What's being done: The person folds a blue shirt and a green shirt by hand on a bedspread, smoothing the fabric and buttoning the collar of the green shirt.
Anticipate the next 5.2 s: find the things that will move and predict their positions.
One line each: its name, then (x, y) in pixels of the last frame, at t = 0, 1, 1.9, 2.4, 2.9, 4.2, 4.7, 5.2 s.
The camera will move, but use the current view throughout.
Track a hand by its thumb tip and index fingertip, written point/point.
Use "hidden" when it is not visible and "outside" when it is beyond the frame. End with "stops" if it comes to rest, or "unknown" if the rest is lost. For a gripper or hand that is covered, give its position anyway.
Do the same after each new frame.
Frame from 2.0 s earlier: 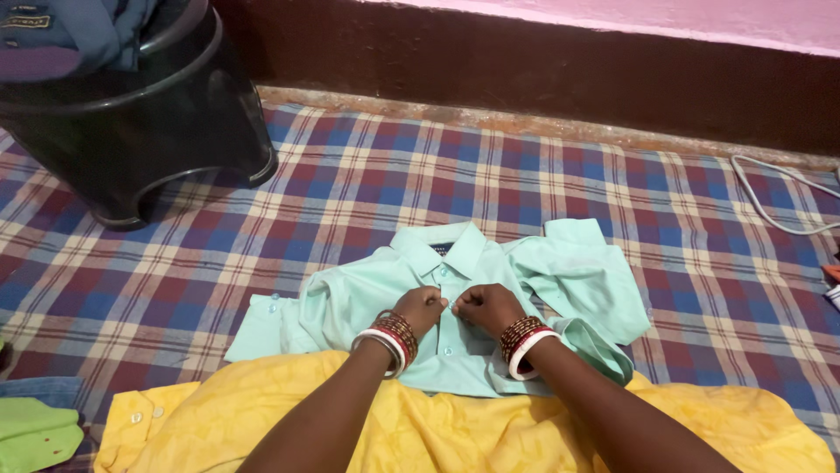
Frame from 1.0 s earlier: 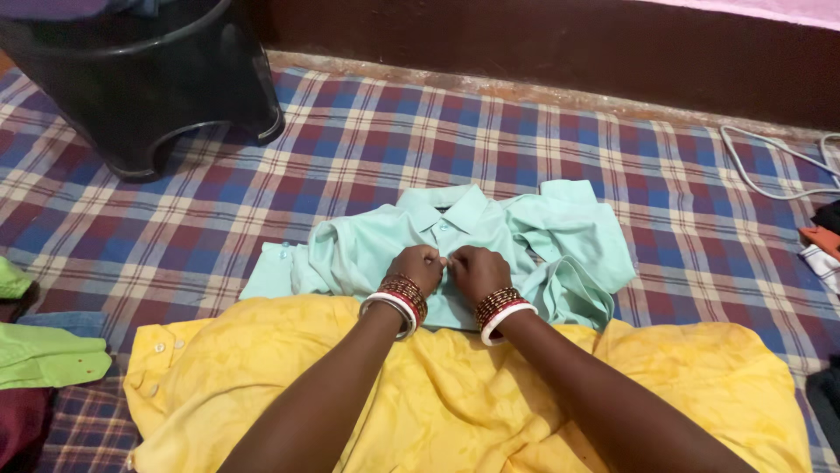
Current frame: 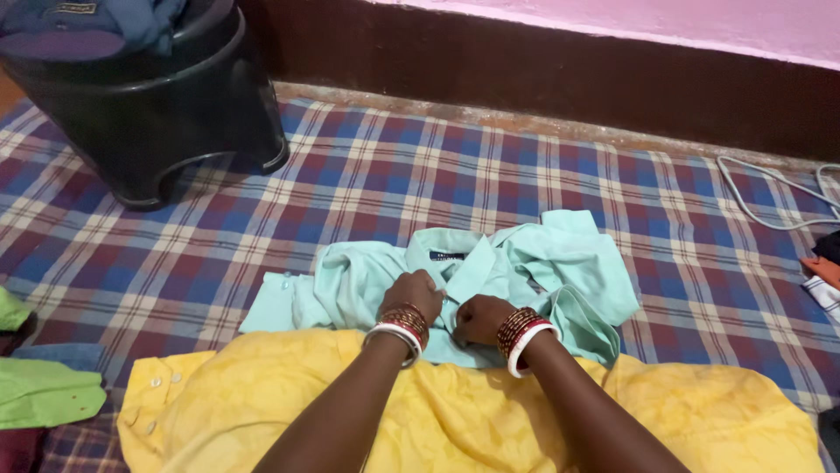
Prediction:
mint green button-up shirt: (446, 313) (451, 316) (454, 316) (457, 314) (456, 312) (453, 309) (461, 234) (452, 257)
left hand: (444, 293)/(430, 293) (444, 275)/(440, 281) (455, 274)/(455, 282) (453, 275)/(452, 274) (447, 264)/(454, 264) (397, 276)/(362, 238) (396, 166)/(381, 135) (429, 304)/(428, 291)
right hand: (458, 332)/(467, 333) (467, 292)/(464, 291) (461, 275)/(467, 278) (464, 273)/(467, 278) (463, 275)/(460, 270) (494, 263)/(527, 244) (503, 170)/(524, 149) (479, 329)/(495, 326)

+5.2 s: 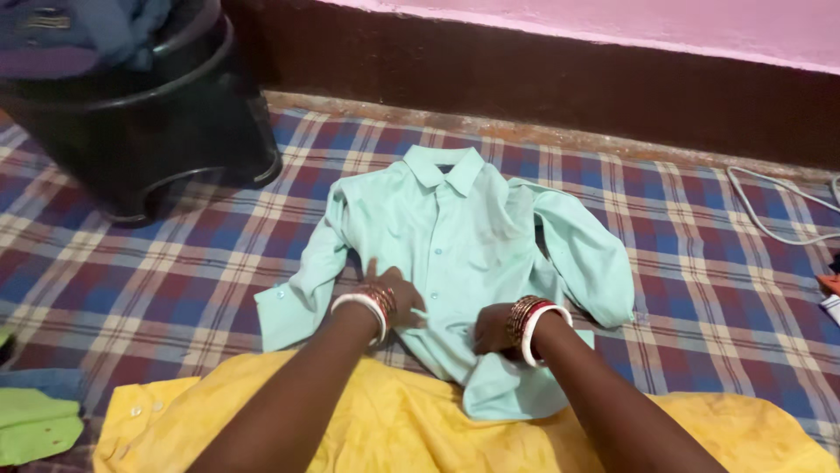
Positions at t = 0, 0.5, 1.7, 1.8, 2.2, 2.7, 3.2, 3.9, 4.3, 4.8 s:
left hand: (426, 327)/(425, 311) (426, 276)/(428, 273) (438, 259)/(438, 265) (437, 261)/(438, 267) (435, 261)/(438, 266) (440, 262)/(438, 267) (440, 263)/(433, 263) (432, 287)/(419, 293) (427, 295)/(422, 294) (430, 293)/(427, 298)
right hand: (479, 352)/(496, 348) (475, 352)/(473, 353) (450, 263)/(448, 262) (448, 263)/(448, 263) (447, 262)/(446, 262) (447, 265)/(445, 266) (450, 261)/(450, 267) (468, 252)/(460, 257) (445, 290)/(441, 296) (435, 296)/(435, 299)

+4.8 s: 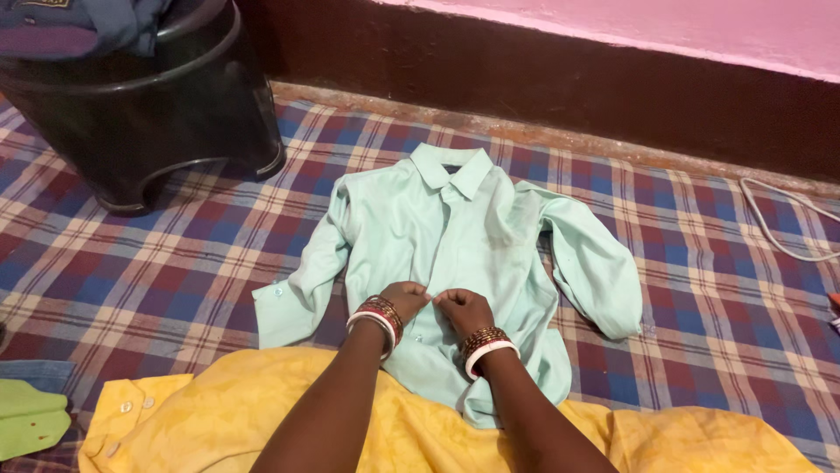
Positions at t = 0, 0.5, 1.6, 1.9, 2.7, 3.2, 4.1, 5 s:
mint green button-up shirt: (446, 279) (446, 279) (441, 280) (450, 270) (448, 265) stops
left hand: (430, 295)/(428, 301) (433, 299)/(428, 299) (375, 260)/(372, 260) (392, 184)/(386, 171) (440, 265)/(438, 268) (443, 268)/(439, 274) (447, 273)/(440, 276) (453, 294)/(439, 288)
right hand: (436, 298)/(436, 302) (440, 296)/(441, 303) (507, 264)/(521, 268) (522, 202)/(539, 201) (463, 271)/(459, 271) (454, 275)/(451, 273) (447, 274)/(450, 281) (472, 260)/(469, 262)

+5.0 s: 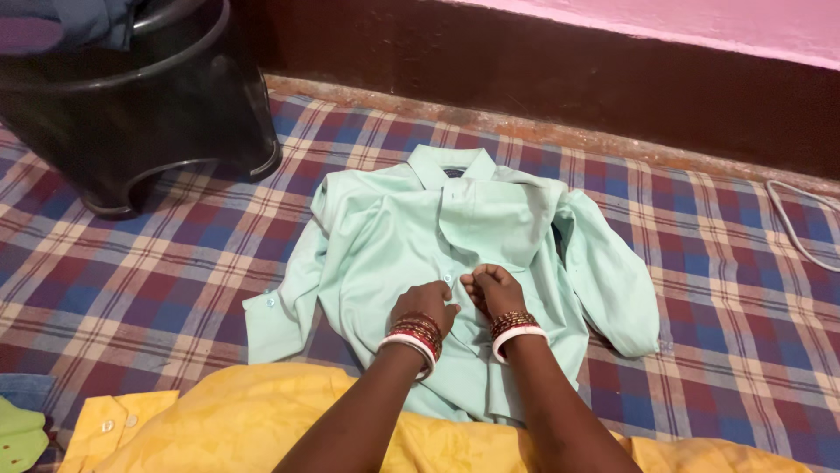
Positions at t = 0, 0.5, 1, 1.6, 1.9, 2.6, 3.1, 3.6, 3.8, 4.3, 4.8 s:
left hand: (460, 309)/(445, 302) (450, 308)/(440, 297) (452, 305)/(446, 305) (452, 303)/(446, 305) (453, 303)/(446, 304) (405, 309)/(383, 285) (382, 227)/(376, 222) (425, 310)/(416, 283) (448, 357)/(432, 318) (438, 313)/(422, 311) (435, 306)/(429, 303)
right hand: (479, 270)/(475, 272) (465, 302)/(464, 309) (460, 306)/(461, 309) (461, 301)/(463, 306) (460, 304)/(461, 305) (469, 291)/(469, 287) (498, 243)/(502, 232) (526, 348)/(538, 337) (513, 310)/(528, 311) (460, 294)/(454, 301) (449, 307)/(446, 308)

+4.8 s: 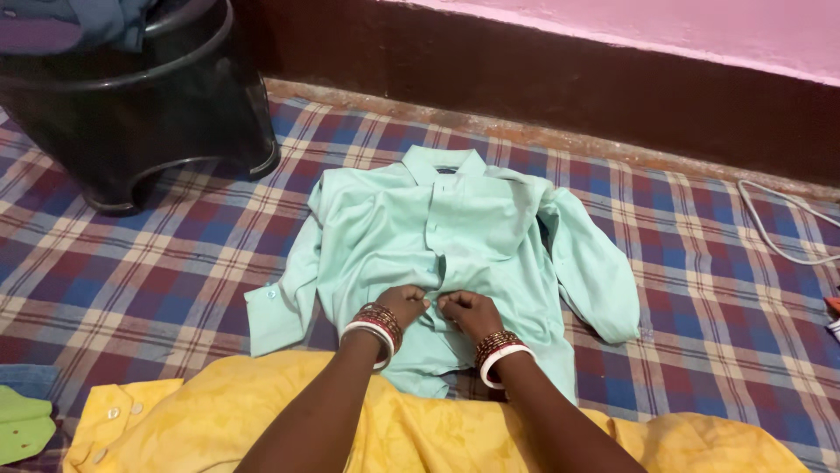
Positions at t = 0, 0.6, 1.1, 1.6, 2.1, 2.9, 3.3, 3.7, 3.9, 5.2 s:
mint green button-up shirt: (441, 265) (442, 267) (444, 269) (441, 269) (445, 273) (446, 270) (449, 274) (446, 277) (447, 282) (452, 306)
left hand: (429, 305)/(423, 302) (431, 305)/(422, 310) (431, 305)/(423, 309) (434, 311)/(432, 311) (398, 334)/(396, 337) (434, 297)/(424, 274) (413, 309)/(410, 313) (440, 303)/(428, 289) (414, 301)/(420, 277) (439, 282)/(446, 273)
right hand: (442, 304)/(440, 306) (438, 306)/(441, 310) (437, 306)/(442, 310) (437, 295)/(443, 306) (496, 335)/(488, 324) (456, 310)/(456, 295) (497, 331)/(501, 334) (458, 302)/(474, 295) (475, 311)/(466, 287) (462, 303)/(466, 296)

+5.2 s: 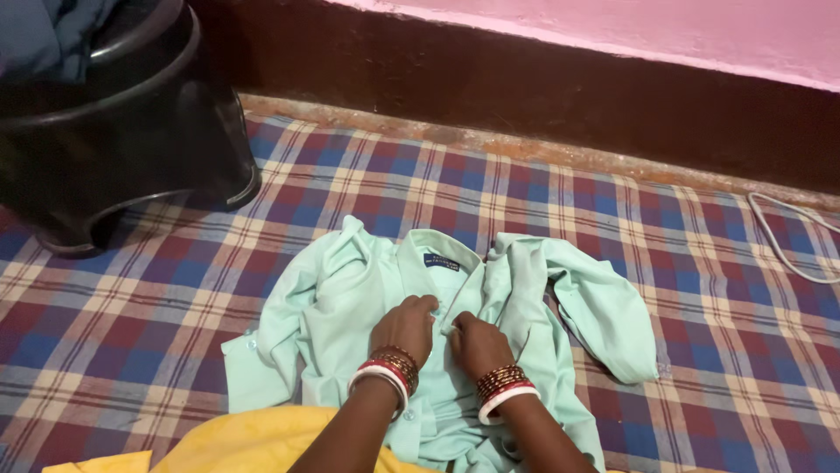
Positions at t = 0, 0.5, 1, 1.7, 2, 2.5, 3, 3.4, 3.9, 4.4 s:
left hand: (429, 317)/(435, 305) (441, 314)/(440, 308) (443, 314)/(441, 311) (442, 315)/(443, 312) (435, 313)/(436, 309) (449, 315)/(439, 319) (438, 313)/(437, 312) stops
right hand: (454, 333)/(459, 325) (465, 311)/(469, 313) (457, 314)/(462, 311) (457, 314)/(456, 317) (454, 317)/(451, 313) (449, 321)/(454, 315) (431, 345)/(453, 316) (455, 312)/(456, 306) (461, 305)/(459, 309) (459, 304)/(458, 308)

